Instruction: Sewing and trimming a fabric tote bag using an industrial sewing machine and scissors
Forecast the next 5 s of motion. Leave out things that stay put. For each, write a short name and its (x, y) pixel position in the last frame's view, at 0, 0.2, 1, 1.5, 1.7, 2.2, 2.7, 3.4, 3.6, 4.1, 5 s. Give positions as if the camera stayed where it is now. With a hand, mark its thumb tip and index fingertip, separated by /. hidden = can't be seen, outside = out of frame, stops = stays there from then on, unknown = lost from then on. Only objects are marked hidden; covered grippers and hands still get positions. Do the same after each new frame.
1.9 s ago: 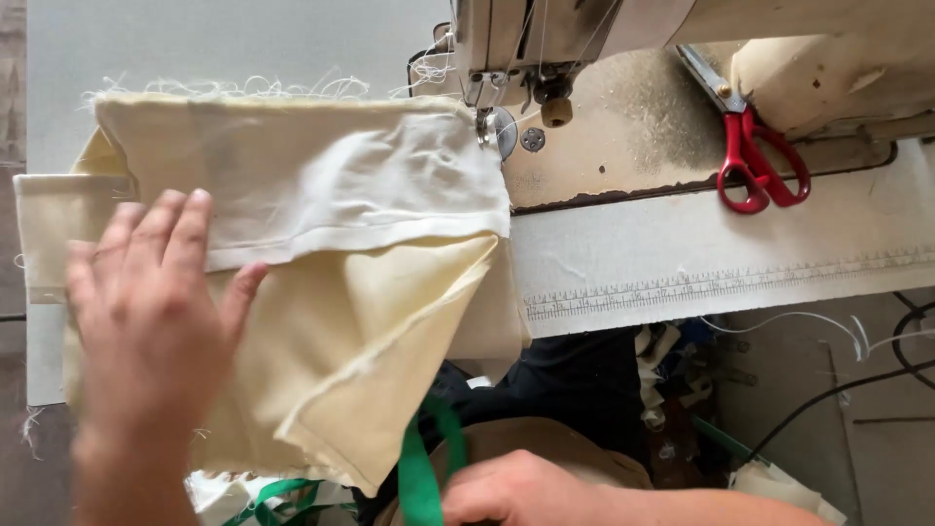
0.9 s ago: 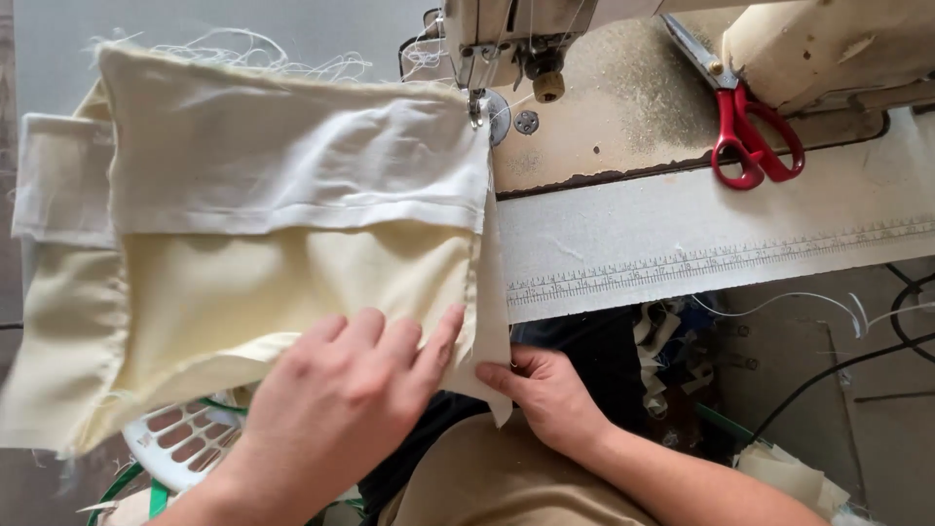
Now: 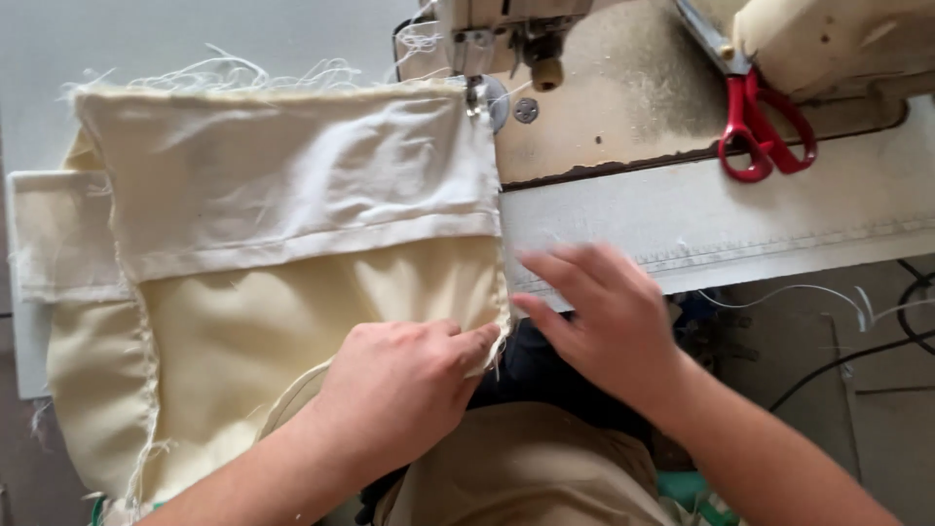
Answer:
cream and white tote panel with side gussets and green handle: (278, 270) (276, 277) (281, 270) (273, 209) (279, 220) (260, 213) (289, 246) (286, 207) (281, 164) stops
left hand: (473, 372)/(494, 342) (515, 339)/(491, 309) (467, 244)/(486, 191) (458, 203)/(478, 140) (489, 326)/(490, 277) (333, 226)/(333, 234) (483, 333)/(505, 315) (479, 222)/(481, 179) (470, 191)/(476, 145) (462, 328)/(469, 290) (476, 330)/(478, 325)
right hand: (514, 309)/(521, 286) (495, 290)/(473, 281) (501, 289)/(495, 286) (489, 269)/(475, 235) (501, 292)/(505, 273) (505, 312)/(509, 308) (510, 311)/(512, 309) (505, 299)/(504, 284) (498, 270)/(496, 249) (532, 325)/(526, 311) (502, 337)/(514, 339)

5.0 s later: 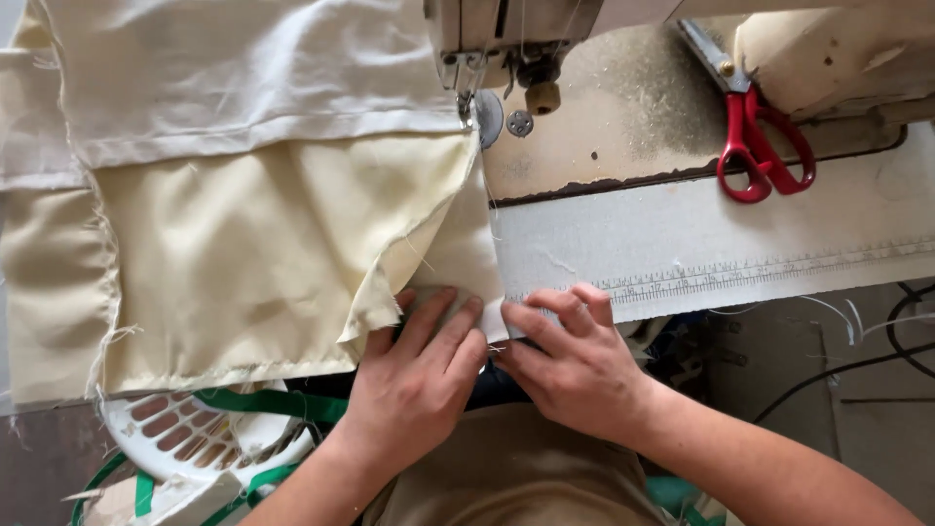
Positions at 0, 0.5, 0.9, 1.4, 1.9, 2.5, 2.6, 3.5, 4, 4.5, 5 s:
cream and white tote panel with side gussets and green handle: (263, 168) (259, 167) (272, 166) (274, 144) (260, 130) (263, 120) (261, 113) (267, 113) (265, 99) (269, 75) (260, 79)
left hand: (470, 351)/(473, 344) (409, 279)/(362, 236) (475, 301)/(492, 279) (480, 285)/(489, 269) (444, 283)/(458, 241) (466, 275)/(462, 219) (459, 271)/(459, 215) (473, 256)/(482, 239) (473, 253)/(486, 228) (467, 215)/(477, 199) (466, 233)/(478, 219)
right hand: (497, 355)/(509, 357) (495, 356)/(513, 354) (499, 359)/(505, 350) (487, 336)/(512, 333) (474, 329)/(487, 286) (479, 341)/(492, 312) (478, 340)/(489, 309) (487, 330)/(499, 319) (482, 320)/(498, 305) (474, 285)/(488, 261) (470, 288)/(487, 267)

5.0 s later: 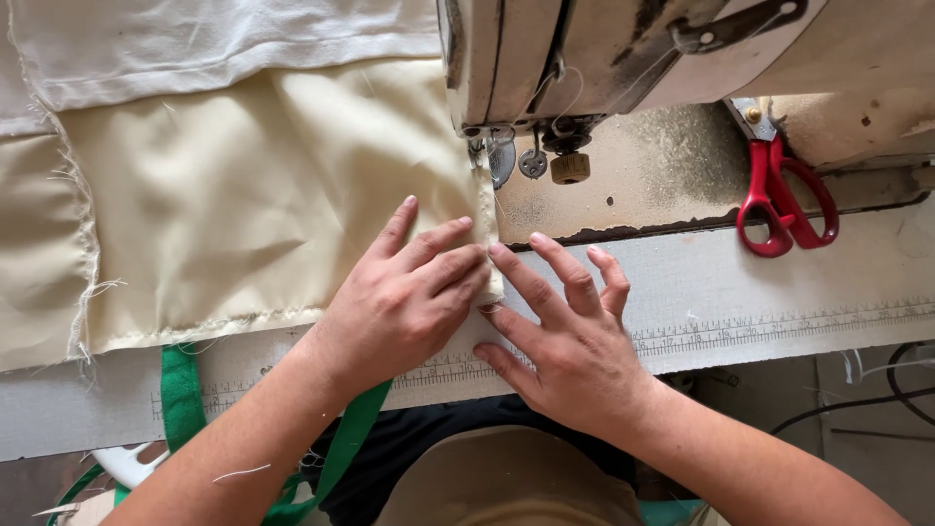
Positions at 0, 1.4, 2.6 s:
cream and white tote panel with side gussets and green handle: (248, 117) (246, 105) (238, 69)
left hand: (474, 287)/(486, 271) (467, 273)/(474, 281) (465, 228)/(476, 240)
right hand: (475, 342)/(493, 318) (478, 329)/(495, 307) (476, 287)/(483, 253)

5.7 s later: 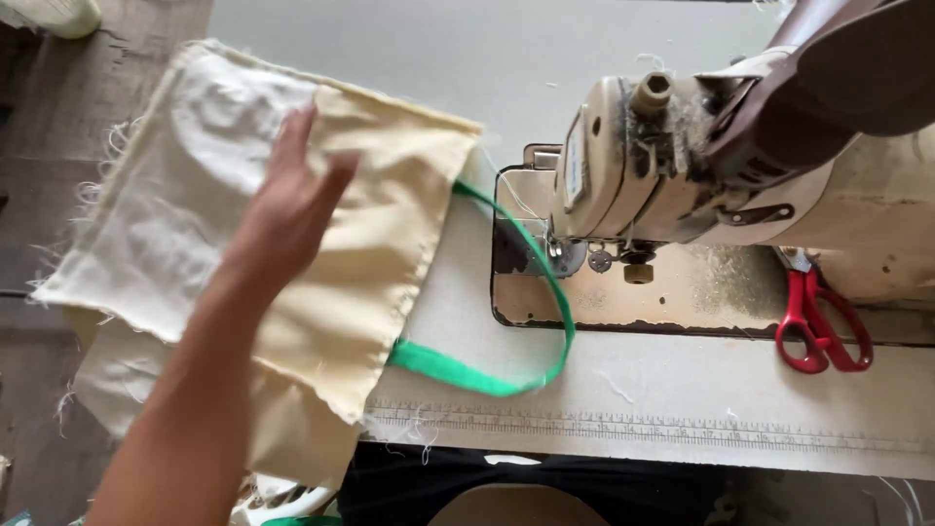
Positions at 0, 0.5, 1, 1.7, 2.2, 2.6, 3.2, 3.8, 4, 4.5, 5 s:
cream and white tote panel with side gussets and green handle: (278, 234) (211, 384) (216, 225) (217, 337) (248, 282) (235, 295) (242, 288) (228, 286) (237, 293) (236, 302) (235, 305)
red-handled scissors: (806, 292) (806, 292) (806, 292) (806, 292) (790, 286) (806, 292) (528, 501) (514, 502) (530, 513) (496, 485) (494, 458)
left hand: (352, 191)/(307, 120) (86, 360)/(79, 306) (329, 224)/(303, 174) (359, 437)/(331, 374) (426, 349)/(411, 269) (426, 380)/(404, 287) (422, 378)/(413, 374) (405, 364)/(397, 372) (421, 366)/(402, 338) (427, 404)/(397, 289) (421, 401)/(396, 286)

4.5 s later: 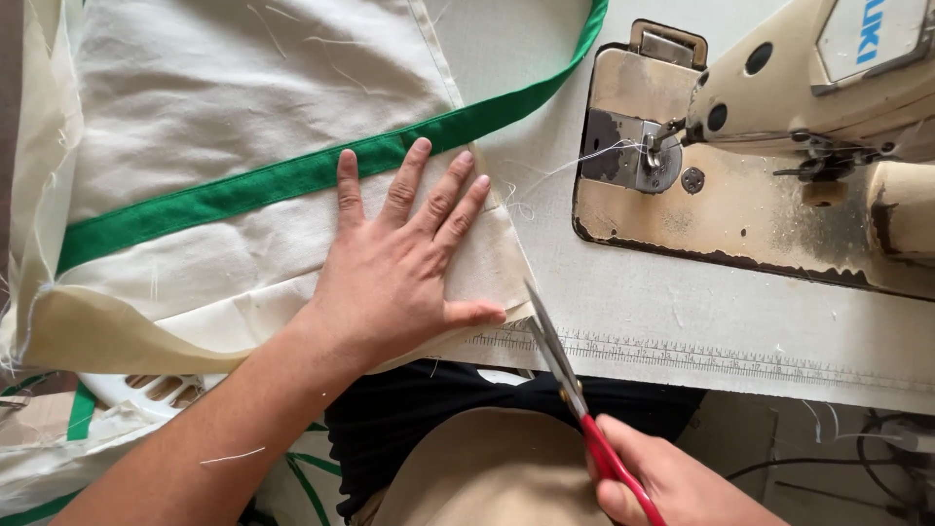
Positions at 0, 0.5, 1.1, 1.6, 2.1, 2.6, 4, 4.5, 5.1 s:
cream and white tote panel with side gussets and green handle: (263, 161) (247, 156) (237, 110) (232, 77) (241, 63) (238, 175) (516, 283) (528, 237) (494, 319)
red-handled scissors: (581, 412) (563, 382) (550, 353) (538, 322) (533, 305) (672, 386) (901, 248) stops
left hand: (510, 321)/(486, 177) (507, 317)/(485, 173) (502, 311)/(474, 159) (497, 313)/(465, 152) (498, 314)/(462, 149) (441, 305)/(375, 187) (629, 302)/(658, 198) (623, 270)/(648, 166) (633, 320)/(642, 206)
right hand: (595, 488)/(595, 481) (547, 459)/(586, 458) (527, 417)/(559, 422) (517, 386)/(539, 393) (512, 366)/(539, 383) (678, 433)/(669, 418) (645, 302)/(665, 232) (640, 271)/(660, 202) (573, 410)/(597, 430)

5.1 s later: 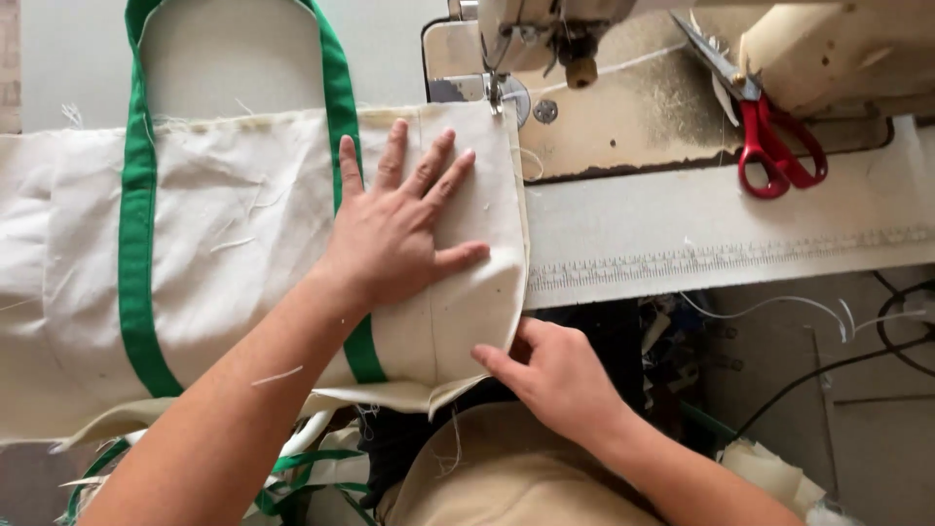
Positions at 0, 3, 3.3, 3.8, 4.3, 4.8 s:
cream and white tote panel with side gussets and green handle: (263, 263) (40, 304) stops
cream and white rectangular tote panel with green handle: hidden (261, 277) (335, 282) (303, 286) (337, 283) (368, 290)
left hand: (491, 255)/(471, 154) outside/(2, 465) (300, 158)/(279, 137) (432, 252)/(413, 236) (417, 74)/(407, 42) (483, 99)/(481, 97)
right hand: (478, 354)/(511, 368) (493, 267)/(479, 240) (506, 271)/(510, 226) (464, 221)/(463, 222) (726, 275)/(720, 237) (538, 262)/(537, 213)

